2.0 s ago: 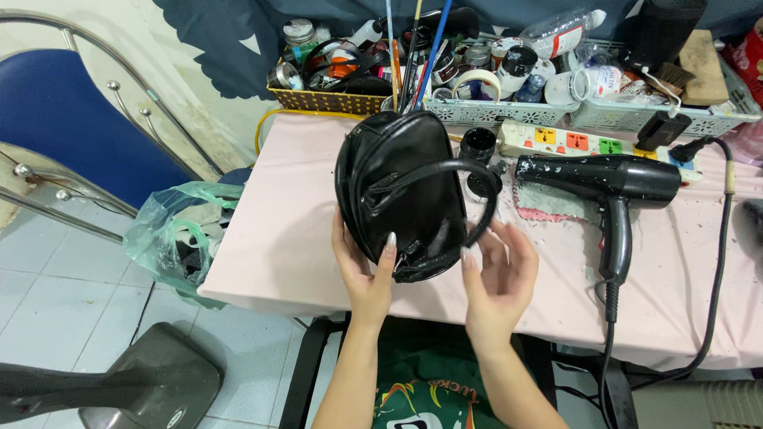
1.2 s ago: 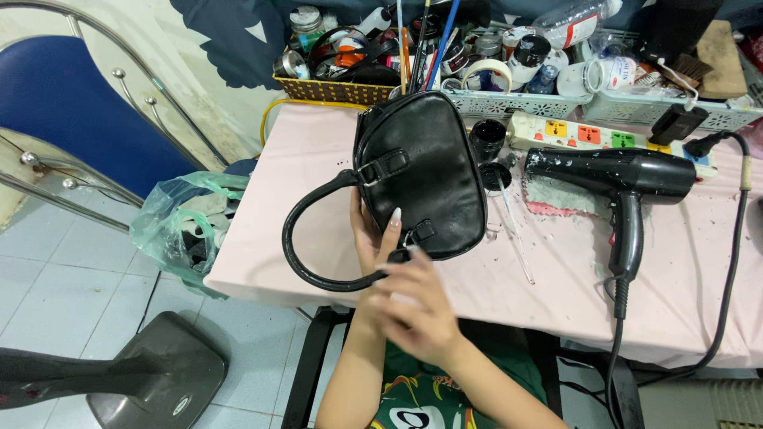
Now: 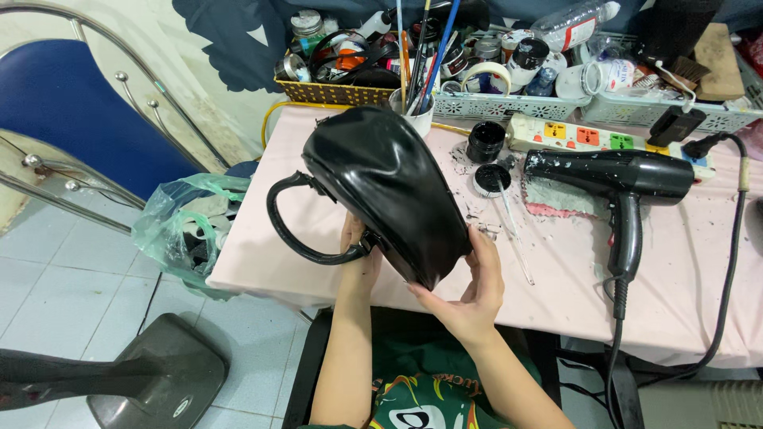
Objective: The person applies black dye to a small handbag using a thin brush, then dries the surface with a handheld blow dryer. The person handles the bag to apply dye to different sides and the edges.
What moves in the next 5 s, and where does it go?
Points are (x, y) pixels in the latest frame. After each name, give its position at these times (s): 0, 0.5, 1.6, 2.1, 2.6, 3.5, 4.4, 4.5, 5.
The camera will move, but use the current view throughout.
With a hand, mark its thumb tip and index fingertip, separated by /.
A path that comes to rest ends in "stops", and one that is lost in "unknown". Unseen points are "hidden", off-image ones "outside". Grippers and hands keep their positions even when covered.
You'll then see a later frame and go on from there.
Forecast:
small black handbag: (387, 194) (430, 207) (408, 221) (400, 229) (378, 175) (400, 209) (416, 198) (413, 201) (392, 197)
left hand: (352, 202)/(368, 178) (377, 217)/(356, 174) (357, 223)/(343, 188) (335, 211)/(355, 208) (340, 161)/(342, 155) (322, 246)/(318, 209) (352, 225)/(316, 211) (356, 225)/(306, 207) (340, 223)/(343, 207)
right hand: (413, 285)/(474, 228) (444, 254)/(449, 228) (449, 222)/(476, 177) (444, 231)/(449, 170) (478, 124)/(453, 118) (307, 173)/(303, 153) (443, 167)/(461, 139) (437, 170)/(464, 141) (414, 170)/(427, 139)

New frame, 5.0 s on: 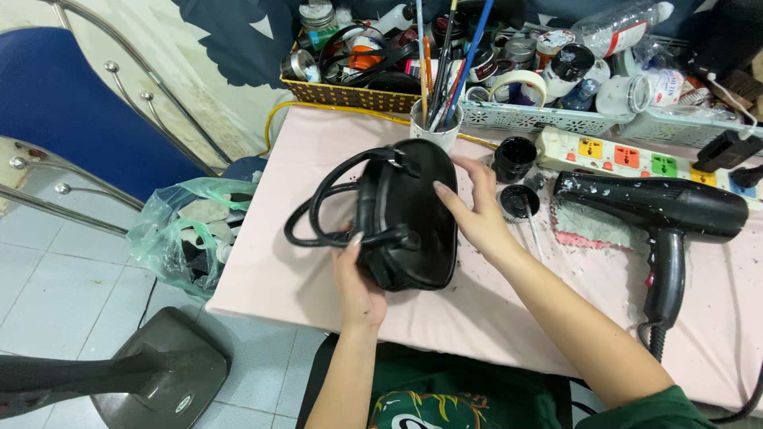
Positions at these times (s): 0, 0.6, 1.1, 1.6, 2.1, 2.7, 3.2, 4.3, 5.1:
small black handbag: (408, 214) (355, 186) (314, 194) (372, 173) (372, 180) (280, 158) (366, 140) (422, 180) (431, 180)
white cup of paintbrushes: (435, 124) (435, 124) (435, 124) (435, 124) (438, 126) (352, 115) hidden (332, 132) (332, 132)
thin clear-handled brush: (534, 238) (534, 238) (534, 238) (534, 238) (534, 238) (534, 238) (534, 238) (534, 238) (581, 217)
left hand: (351, 241)/(354, 221) (290, 271)/(318, 230) (259, 237)/(281, 205) (315, 207)/(338, 177) (316, 220)/(332, 191) (220, 259)/(235, 210) (292, 240)/(298, 191) (362, 209)/(388, 194) (394, 207)/(405, 198)
right hand: (433, 187)/(449, 153) (501, 244)/(517, 234) (435, 337)/(419, 297) (459, 226)/(464, 185) (405, 135)/(449, 83) (334, 141)/(338, 81) (372, 149)/(373, 103) (537, 267)/(525, 257) (554, 211)/(560, 217)

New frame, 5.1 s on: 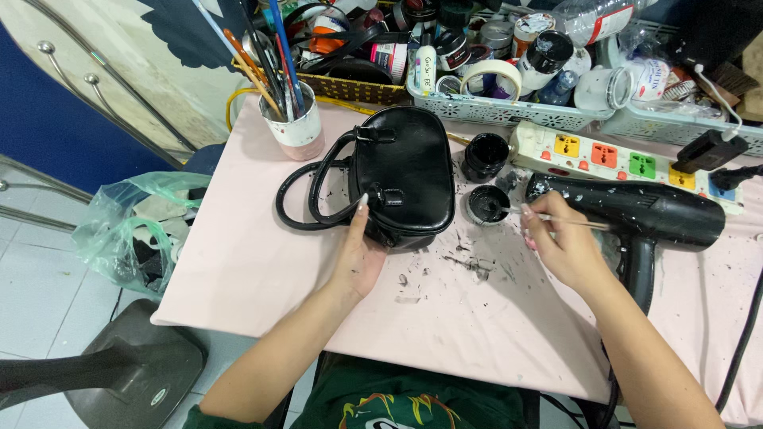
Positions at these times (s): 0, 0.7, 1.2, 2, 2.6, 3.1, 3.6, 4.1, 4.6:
thin clear-handled brush: (554, 219) (523, 261) (517, 255) (514, 242) (529, 251) (538, 192) (542, 207) (559, 222) (528, 187)
left hand: (362, 205)/(377, 194) (377, 214)/(382, 201) (379, 216)/(379, 209) (378, 216)/(382, 207) (375, 215)/(383, 202) (376, 218)/(375, 206) stops
right hand: (528, 211)/(535, 216) (489, 247)/(496, 254) (478, 240)/(486, 247) (482, 236)/(489, 243) (498, 239)/(505, 245) (500, 186)/(510, 207) (502, 198)/(515, 216) (514, 200)/(523, 214) (485, 166)/(497, 180)

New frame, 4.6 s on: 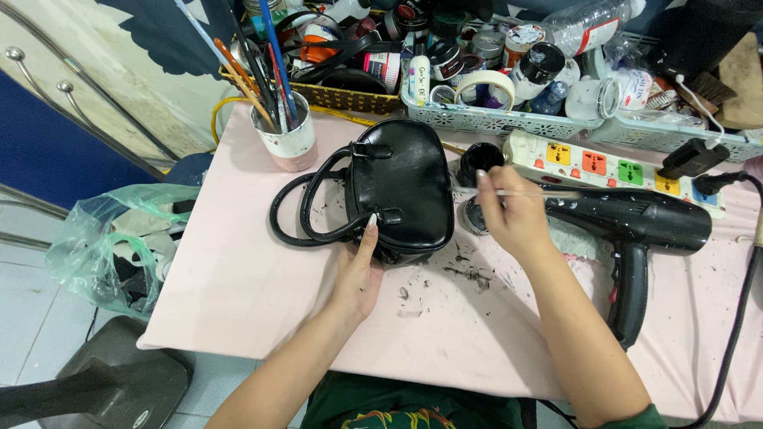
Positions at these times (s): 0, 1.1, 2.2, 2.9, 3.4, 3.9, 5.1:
small black handbag: (399, 189) (391, 189) (383, 202) (388, 198) (384, 181) stops
thin clear-handled brush: (525, 194) (581, 198) (530, 210) (570, 269) (523, 297) (510, 321) (524, 293)
left hand: (372, 226)/(370, 214) (350, 220)/(366, 210) (326, 221)/(348, 212) (329, 214)/(355, 206) (320, 212)/(350, 199) (331, 214)/(358, 198) (338, 218)/(359, 202)
right hand: (480, 174)/(492, 187) (562, 178)/(562, 195) (501, 200)/(514, 212) (563, 242)/(564, 261) (497, 265)/(502, 280) (477, 279)/(484, 296) (492, 253)/(493, 271)

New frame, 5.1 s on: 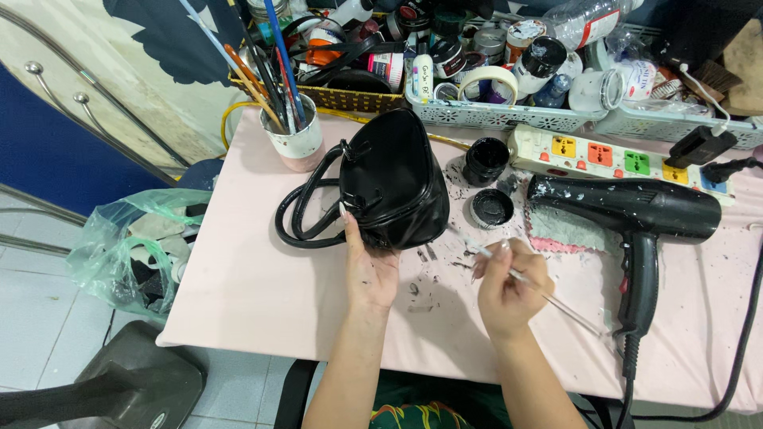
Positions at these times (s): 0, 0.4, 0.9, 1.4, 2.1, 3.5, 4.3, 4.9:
thin clear-handled brush: (533, 286) (523, 296) (562, 277) (551, 275) (506, 271) (543, 197) (582, 267) (549, 289)
left hand: (346, 217)/(366, 201) (345, 218)/(363, 204) (353, 223)/(371, 209) (356, 224)/(362, 213) (352, 227)/(362, 213) (350, 232)/(362, 217) stops
right hand: (500, 248)/(501, 265) (497, 262)/(498, 274) (536, 248)/(536, 261) (517, 237)/(521, 255) (507, 259)/(514, 267) (519, 195)/(531, 199) (536, 246)/(540, 249) (500, 259)/(512, 264)

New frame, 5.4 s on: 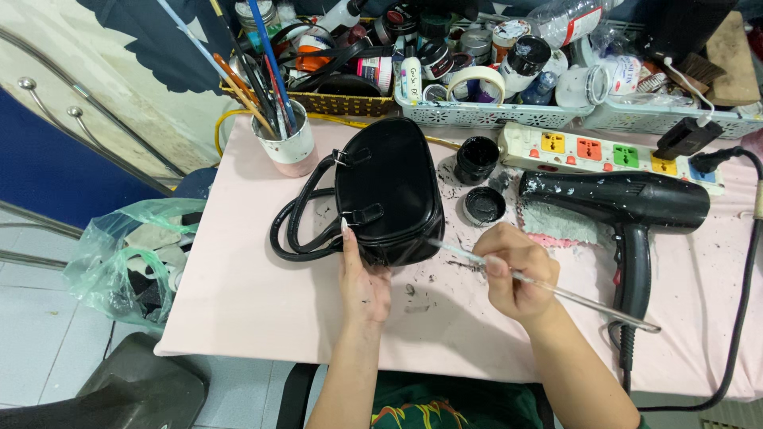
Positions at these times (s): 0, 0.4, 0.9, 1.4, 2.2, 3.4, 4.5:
thin clear-handled brush: (542, 285) (555, 277) (559, 261) (614, 239) (563, 224) (584, 177) (526, 245)
left hand: (346, 234)/(356, 222) (344, 235)/(357, 221) (344, 235)/(357, 219) (337, 240)/(354, 222) (341, 250)/(347, 229) (352, 259)/(348, 236) (355, 212)/(366, 201)
right hand: (492, 252)/(504, 259) (502, 243)/(513, 251) (512, 229)/(521, 237) (566, 212)/(567, 222) (506, 189)/(518, 206) (559, 149)/(560, 177) (604, 237)/(631, 233)

